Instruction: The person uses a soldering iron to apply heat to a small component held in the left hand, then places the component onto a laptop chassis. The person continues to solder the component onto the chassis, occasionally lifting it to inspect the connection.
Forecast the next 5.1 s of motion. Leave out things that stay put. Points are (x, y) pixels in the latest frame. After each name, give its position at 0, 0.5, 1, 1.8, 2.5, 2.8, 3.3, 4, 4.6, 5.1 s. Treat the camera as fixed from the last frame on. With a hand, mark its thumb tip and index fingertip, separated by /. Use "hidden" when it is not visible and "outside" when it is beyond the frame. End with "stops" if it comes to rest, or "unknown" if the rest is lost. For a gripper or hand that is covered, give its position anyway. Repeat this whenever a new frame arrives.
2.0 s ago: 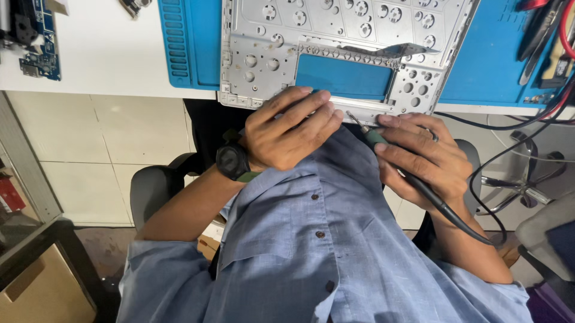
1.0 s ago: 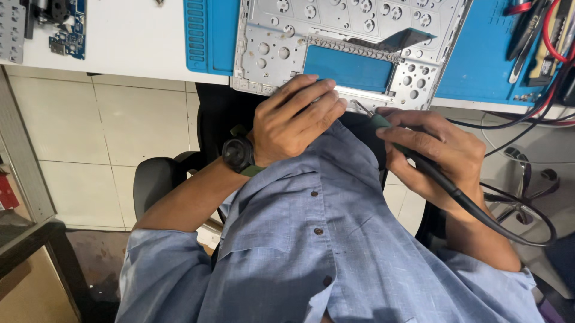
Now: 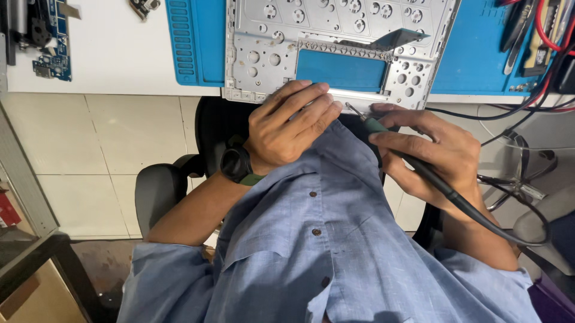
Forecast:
green and black soldering iron: (403, 154) (416, 140) (414, 142) (417, 141) (414, 143) (404, 151) (398, 152) (397, 153) (399, 154) (402, 152)
right hand: (383, 143)/(372, 141) (392, 129)/(394, 116) (391, 130)/(391, 119) (397, 126)/(397, 117) (392, 127)/(394, 118) (381, 142)/(385, 136) (374, 141)/(375, 138) (375, 143)/(374, 141) (376, 145)/(376, 139) (379, 143)/(379, 138)

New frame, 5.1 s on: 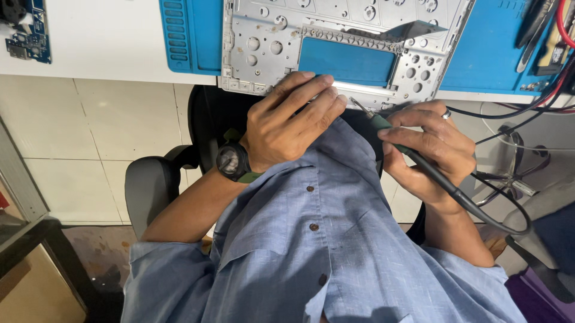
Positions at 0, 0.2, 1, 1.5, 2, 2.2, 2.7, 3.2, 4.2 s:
green and black soldering iron: (407, 152) (405, 151) (408, 152) (403, 151) (406, 151) (404, 151) (406, 151) (406, 153) (387, 160)
right hand: (384, 141)/(384, 136) (382, 141)/(382, 136) (383, 142)/(387, 137) (381, 141)/(382, 136) (384, 140)/(385, 135) (381, 143)/(382, 135) (383, 139)/(383, 136) (384, 142)/(385, 136) (358, 135)/(358, 146)

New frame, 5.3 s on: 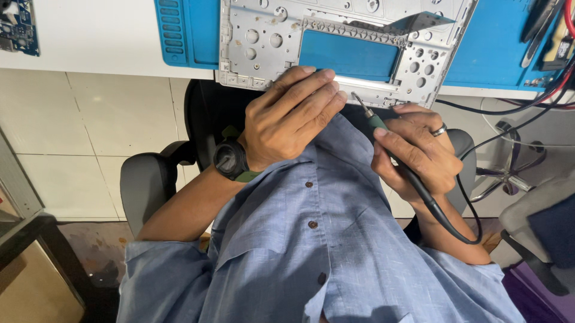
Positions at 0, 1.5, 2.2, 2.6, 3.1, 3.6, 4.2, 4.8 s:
green and black soldering iron: (396, 158) (413, 156) (402, 154) (400, 154) (404, 152) (404, 152) (406, 152) (410, 150)
right hand: (375, 140)/(379, 134) (389, 147)/(394, 132) (380, 142)/(388, 128) (380, 143)/(385, 132) (381, 137)/(387, 126) (381, 136)/(386, 124) (383, 136)/(386, 123) (384, 135)/(389, 121)

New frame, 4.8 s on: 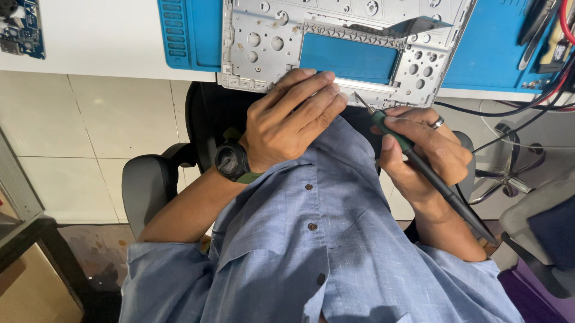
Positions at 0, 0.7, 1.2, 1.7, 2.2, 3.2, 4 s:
green and black soldering iron: (410, 152) (404, 152) (416, 153) (436, 161) (418, 159) (473, 160) (448, 159)
silver laptop chassis: (351, 18) (351, 18) (351, 18) (351, 19) (348, 21) (352, 15) (354, 5)
left hand: (337, 96)/(345, 96) (335, 95)/(343, 97) (341, 93)/(343, 97) (345, 88)/(357, 93) (370, 103)/(375, 102) (367, 103)/(375, 97) outside
right hand: (384, 136)/(389, 122) (380, 138)/(385, 125) (393, 140)/(396, 126) (412, 145)/(415, 138) (398, 147)/(398, 139) (452, 153)/(459, 133) (428, 149)/(439, 130)

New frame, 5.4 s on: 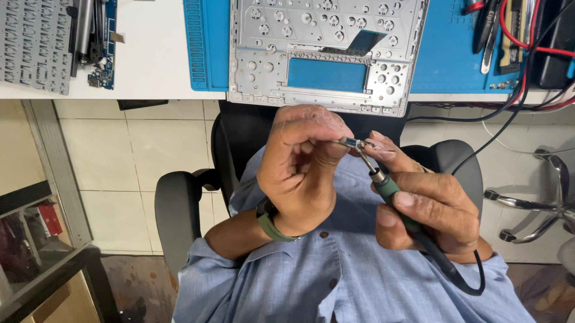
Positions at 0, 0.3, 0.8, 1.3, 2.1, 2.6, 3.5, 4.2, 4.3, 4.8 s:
green and black soldering iron: (405, 215) (407, 219) (412, 224) (411, 221) (409, 223) (410, 224) (416, 220) (419, 140) (399, 141) (363, 142)
silver laptop chassis: (326, 38) (326, 38) (326, 38) (326, 38) (326, 38) (326, 38) (326, 38) (326, 38) (326, 38) (330, 49)
small metal hinge bracket: (349, 143) (348, 148) (349, 155) (349, 154) (347, 157) (348, 158) (350, 154) (204, 52) (189, 41) (189, 41)
left hand: (336, 140)/(332, 136) (336, 142)/(332, 140) (336, 145)/(333, 145) (334, 145)/(333, 145) (330, 142)/(333, 146) (330, 142)/(335, 149) (335, 145)/(337, 147) (198, 40)/(194, 22) (267, 88)/(250, 71) (302, 98)/(307, 98)
right hand: (389, 219)/(403, 197) (391, 221)/(405, 203) (391, 222)/(410, 209) (391, 222)/(408, 206) (388, 222)/(407, 207) (387, 222)/(408, 210) (391, 213)/(420, 202) (395, 127)/(404, 124) (375, 132)/(381, 130) (345, 139)/(353, 131)

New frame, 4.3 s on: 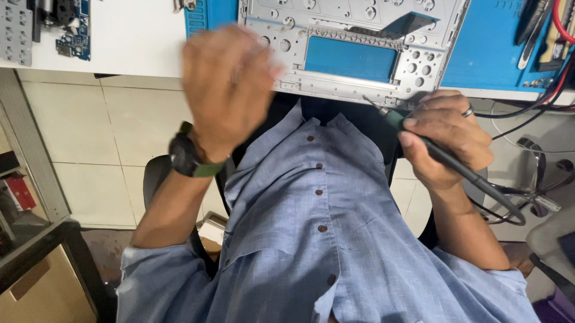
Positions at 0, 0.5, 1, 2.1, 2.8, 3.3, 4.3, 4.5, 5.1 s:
green and black soldering iron: (427, 144) (385, 141) (391, 138) (404, 132) (404, 133) (382, 148) (377, 149) (381, 149) (400, 142)
left hand: (284, 74)/(264, 51) (322, 88)/(328, 88) (330, 93)/(322, 92) stops
right hand: (401, 132)/(406, 129) (364, 136)/(373, 127) (369, 132)/(378, 125) (384, 112)/(389, 113) (383, 115)/(389, 116) (366, 135)/(369, 132) (363, 135)/(363, 135) (363, 138)/(372, 133) (379, 128)/(384, 125)

